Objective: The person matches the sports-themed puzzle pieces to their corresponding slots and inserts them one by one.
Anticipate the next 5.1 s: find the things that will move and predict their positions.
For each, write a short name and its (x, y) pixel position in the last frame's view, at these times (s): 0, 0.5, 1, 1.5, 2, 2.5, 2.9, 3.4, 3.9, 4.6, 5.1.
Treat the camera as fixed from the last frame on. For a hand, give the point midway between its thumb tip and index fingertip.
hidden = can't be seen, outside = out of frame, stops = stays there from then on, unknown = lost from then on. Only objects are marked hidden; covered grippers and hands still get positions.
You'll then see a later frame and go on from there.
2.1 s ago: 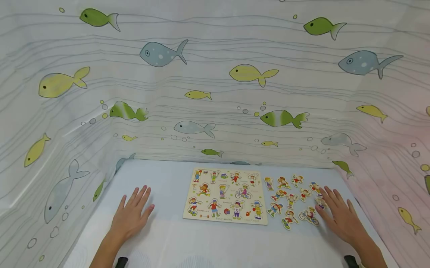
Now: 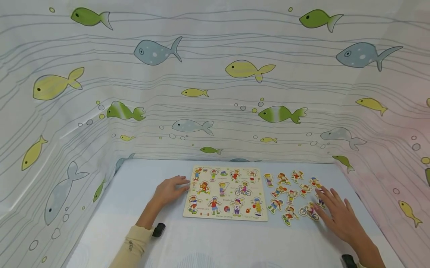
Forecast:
right hand: (313, 199) (312, 201) (312, 201) (310, 200) (310, 199) (313, 197) (320, 194) (328, 192) (325, 192) (320, 194) (319, 195)

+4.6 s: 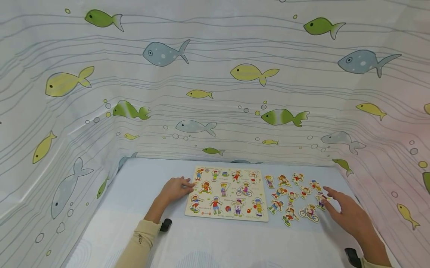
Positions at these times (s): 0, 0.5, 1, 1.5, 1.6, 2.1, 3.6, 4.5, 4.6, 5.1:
right hand: (320, 196) (320, 196) (317, 195) (316, 195) (315, 195) (313, 195) (295, 193) (285, 192) (284, 192) (280, 192)

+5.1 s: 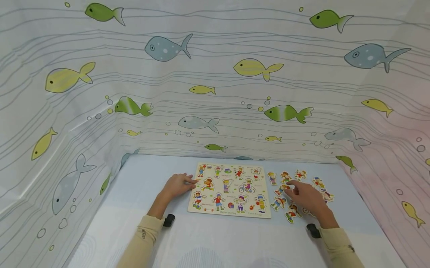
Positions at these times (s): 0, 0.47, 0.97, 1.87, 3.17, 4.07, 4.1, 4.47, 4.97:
puzzle piece of child in red top and blue trousers: (282, 191) (283, 190) (283, 189) (281, 188) (265, 181) (250, 179) (250, 179) (244, 177) (235, 175)
right hand: (283, 189) (280, 190) (278, 192) (276, 188) (261, 181) (245, 181) (244, 180) (240, 178) (229, 177)

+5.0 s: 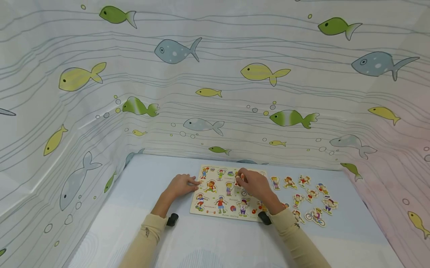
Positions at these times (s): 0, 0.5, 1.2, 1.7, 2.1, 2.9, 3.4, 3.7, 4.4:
puzzle piece of child in red top and blue trousers: (239, 178) (230, 177) (220, 175) (213, 174) (210, 171) (206, 172) stops
right hand: (233, 180) (222, 179) (214, 177) (208, 175) (203, 173) (202, 173) stops

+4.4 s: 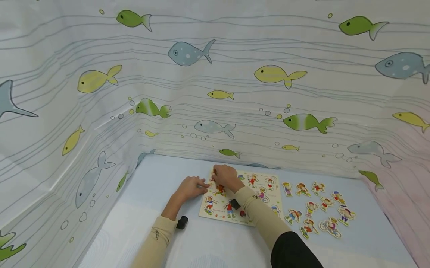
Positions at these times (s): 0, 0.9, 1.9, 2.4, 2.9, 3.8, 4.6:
right hand: (210, 176) (214, 176) (221, 180) (225, 181) (230, 183) (246, 183) (265, 183)

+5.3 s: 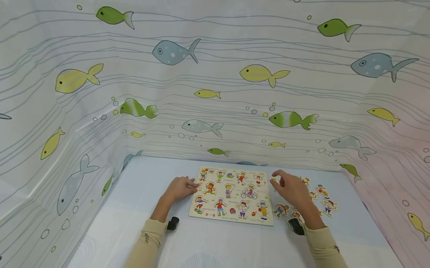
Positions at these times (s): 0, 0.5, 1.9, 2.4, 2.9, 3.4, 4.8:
puzzle piece of child in green top: (297, 201) (297, 201) (297, 201) (298, 201) (298, 202) (297, 202) (290, 194)
right hand: (269, 180) (278, 184) (295, 199) (295, 204) (295, 205) (295, 204) (287, 194)

